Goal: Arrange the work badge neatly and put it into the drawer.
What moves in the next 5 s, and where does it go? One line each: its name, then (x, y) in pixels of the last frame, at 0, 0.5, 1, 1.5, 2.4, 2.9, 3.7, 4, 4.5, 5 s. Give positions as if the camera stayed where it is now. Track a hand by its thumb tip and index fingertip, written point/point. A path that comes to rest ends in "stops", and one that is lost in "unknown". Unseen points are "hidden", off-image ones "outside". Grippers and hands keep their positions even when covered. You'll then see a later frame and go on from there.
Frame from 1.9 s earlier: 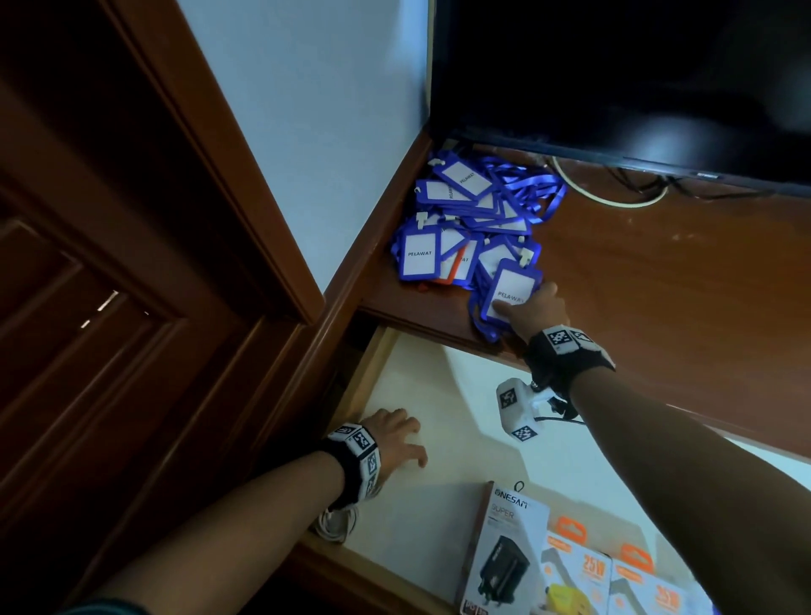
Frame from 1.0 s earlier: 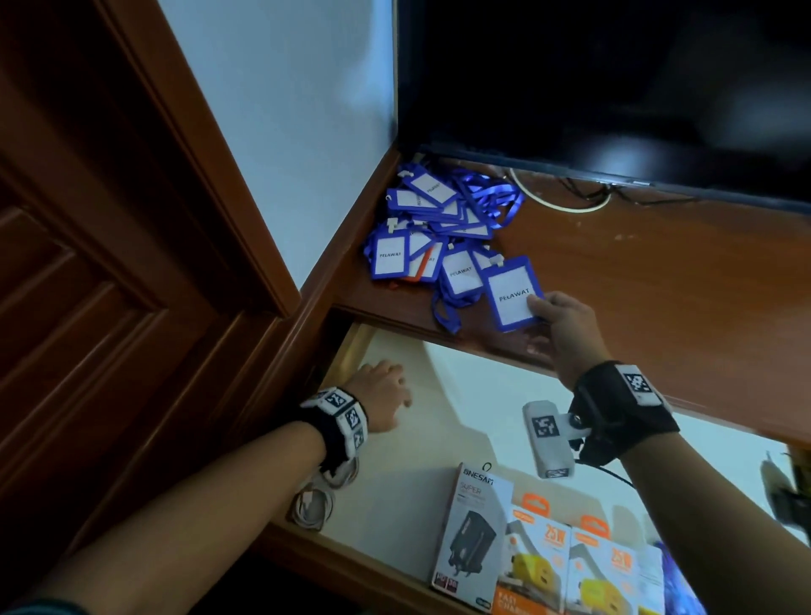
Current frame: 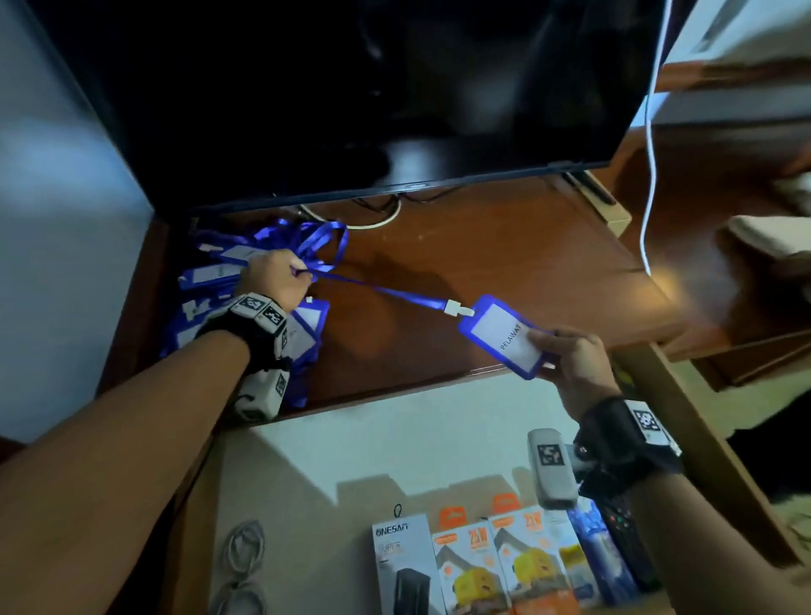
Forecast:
blue badge with lanyard: (507, 336) (567, 337) (567, 432) (547, 547) (413, 548) outside (403, 612) (438, 614) outside outside
left hand: (310, 272)/(307, 272) (339, 201)/(353, 202) (522, 417)/(529, 438) (531, 504)/(539, 494) (375, 526)/(368, 504) outside/(390, 582) outside outside outside outside
right hand: (527, 339)/(537, 344) (587, 339)/(598, 351) (586, 450)/(589, 448) (563, 484)/(557, 467) (449, 578)/outside outside outside outside outside (442, 613)/outside

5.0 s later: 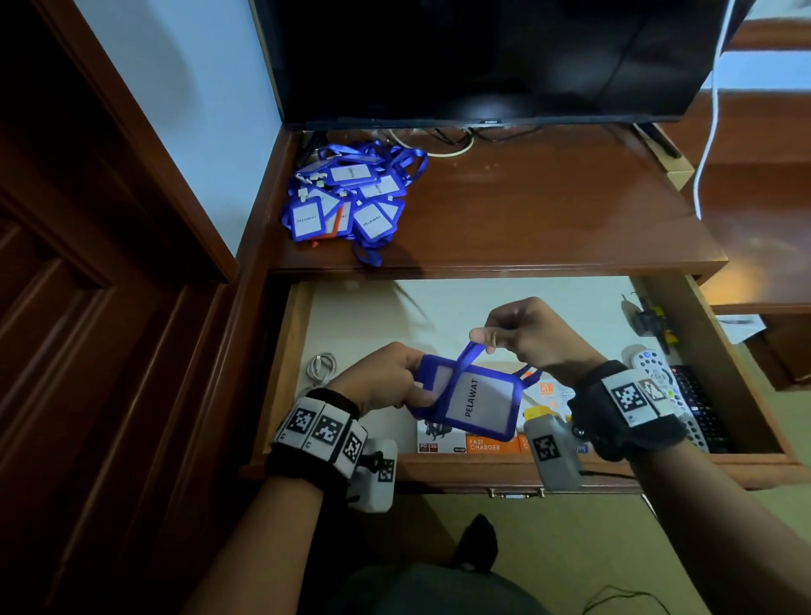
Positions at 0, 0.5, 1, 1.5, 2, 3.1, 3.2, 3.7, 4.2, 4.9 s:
blue badge with lanyard: (469, 397) (471, 382) (421, 319) (420, 346) (448, 403) (421, 299) (415, 301) (380, 396) (388, 428) (391, 428)
left hand: (428, 397)/(444, 387) (435, 390)/(455, 375) (399, 342)/(400, 333) (402, 375)/(410, 364) (414, 393)/(423, 388) (400, 326)/(409, 306) (394, 327)/(401, 310) (360, 387)/(360, 390) (386, 403)/(379, 403) (392, 386)/(398, 382)
right hand: (468, 330)/(494, 353) (450, 370)/(448, 373) (420, 357)/(426, 393) (402, 360)/(411, 380) (428, 353)/(452, 360) (418, 346)/(418, 358) (416, 348)/(417, 360) (429, 296)/(429, 302) (387, 235)/(393, 221) (374, 234)/(394, 221)

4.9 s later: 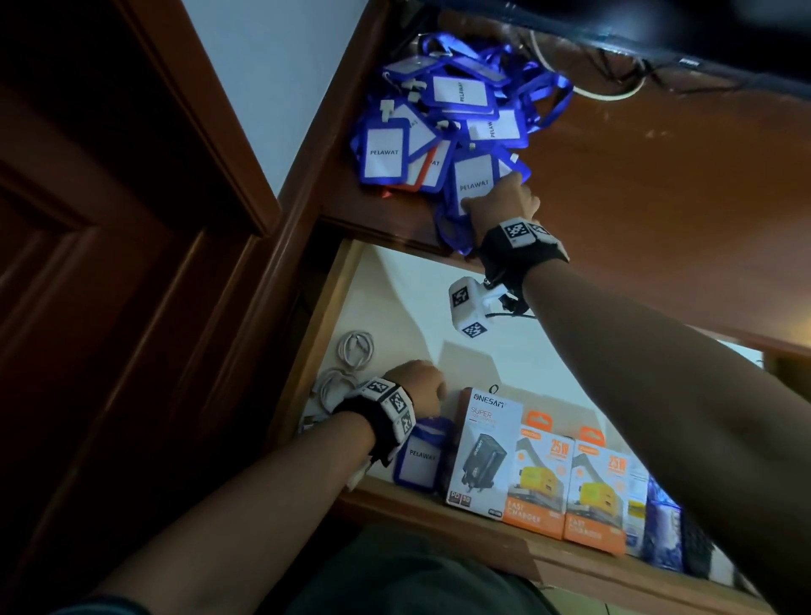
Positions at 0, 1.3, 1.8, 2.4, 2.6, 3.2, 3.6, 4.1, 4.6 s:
blue badge with lanyard: (474, 183) (604, 300) (689, 273) (801, 346) (745, 351) (657, 379) (620, 404) (523, 406) (514, 382)
left hand: (434, 405)/(442, 397) (463, 323)/(449, 288) (501, 207)/(485, 216) (485, 120)/(474, 127) (530, 120)/(540, 138) (660, 307)/(669, 332) (632, 368)/(642, 350) (547, 372)/(567, 361) (544, 341)/(570, 339)
right hand: (469, 202)/(501, 189) (615, 312)/(625, 300) (746, 290)/(765, 284) outside (763, 368)/(757, 353) (673, 393)/(669, 350) (645, 384)/(651, 376) (573, 325)/(577, 317) (583, 292)/(562, 325)

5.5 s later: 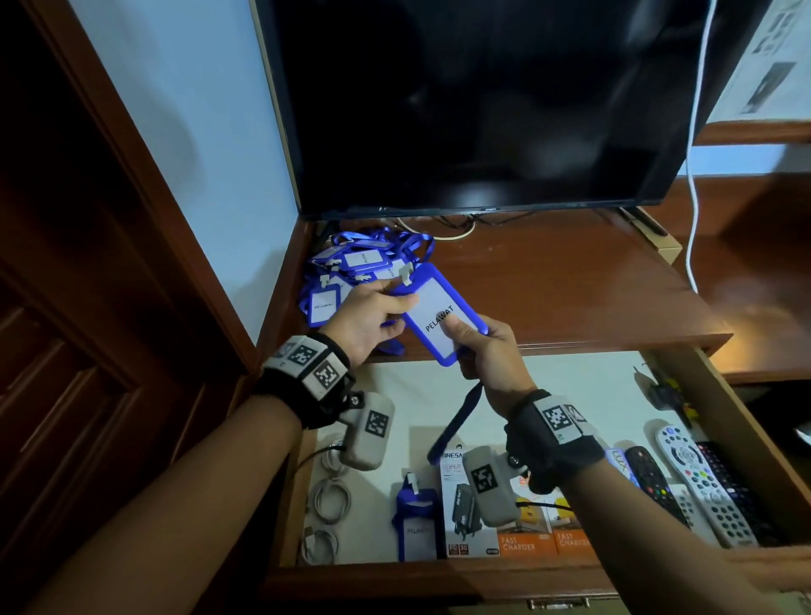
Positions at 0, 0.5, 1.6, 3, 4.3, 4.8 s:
blue badge with lanyard: (438, 314) (441, 322) (436, 337) (382, 384) (452, 331) (423, 330)
left hand: (419, 300)/(418, 289) (436, 318)/(401, 309) (428, 333)/(401, 339) (367, 370)/(354, 366) (416, 327)/(424, 330) (401, 332)/(399, 342)
right hand: (448, 320)/(460, 342) (451, 320)/(474, 346) (446, 333)/(451, 352) (444, 381)/(434, 375) (447, 363)/(450, 373) (406, 373)/(414, 397)

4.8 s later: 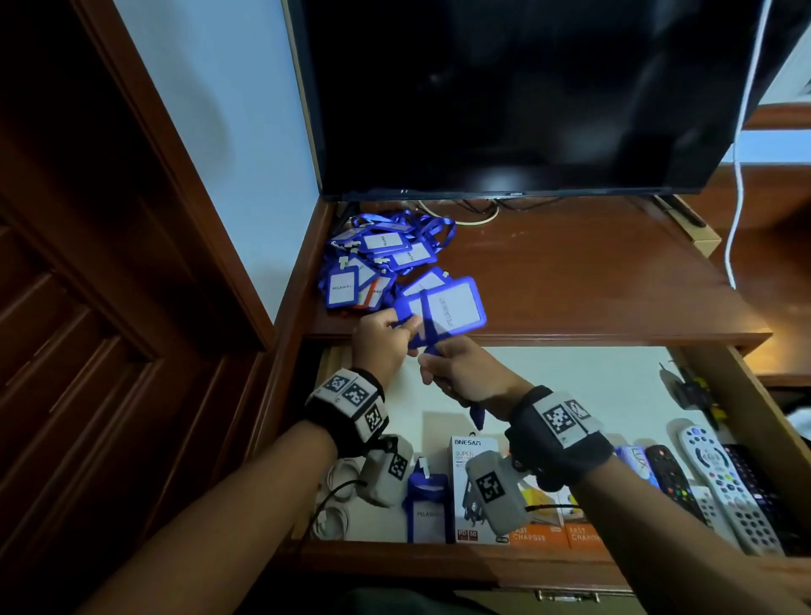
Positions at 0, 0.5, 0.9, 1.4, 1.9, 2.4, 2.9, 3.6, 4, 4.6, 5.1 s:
blue badge with lanyard: (442, 312) (457, 415) (464, 390) (450, 338) (412, 421) (385, 500) (392, 515) stops
blue badge with lanyard: (424, 283) (424, 283) (424, 283) (424, 283) (424, 283) (419, 282) (423, 283) (458, 281) (470, 266) (567, 277) (529, 360)
left hand: (419, 315)/(416, 325) (429, 394)/(431, 394) (435, 378)/(441, 366) (419, 349)/(429, 335) (393, 406)/(385, 412) (393, 469)/(386, 468) (395, 478)/(388, 470) (411, 382)/(415, 365) (414, 329)/(410, 295) (403, 323)/(400, 302) (509, 352)/(503, 357)
right hand: (422, 356)/(429, 381) (446, 364)/(467, 383) (443, 381)/(450, 381) (436, 381)/(432, 366) (458, 359)/(460, 360) (427, 292)/(459, 288) (423, 298)/(459, 291) (468, 305)/(476, 300) (482, 304)/(489, 297) (585, 293)/(602, 291) (518, 367)/(527, 362)

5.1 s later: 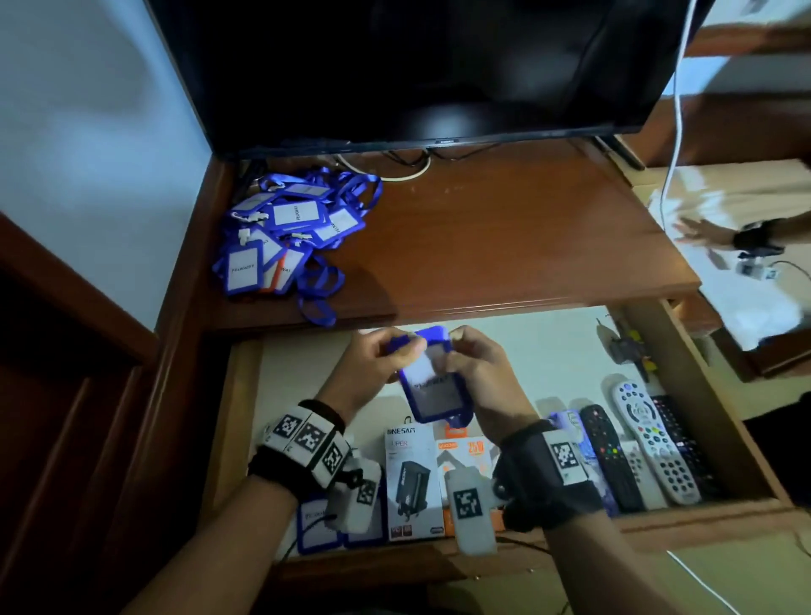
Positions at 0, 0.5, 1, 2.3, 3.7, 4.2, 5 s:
blue badge with lanyard: (431, 377) (406, 448) (350, 459) (346, 428) (379, 470) (370, 481) (301, 393)
left hand: (427, 344)/(421, 351) (411, 413)/(413, 390) (379, 416)/(380, 373) (341, 409)/(338, 411) (366, 441)/(357, 448) (350, 454)/(354, 442) (294, 389)/(293, 393)
right hand: (436, 362)/(446, 356) (465, 395)/(465, 387) (451, 341)/(453, 325) (345, 405)/(375, 402) (392, 382)/(393, 415) (384, 431)/(408, 454) (317, 452)/(319, 474)

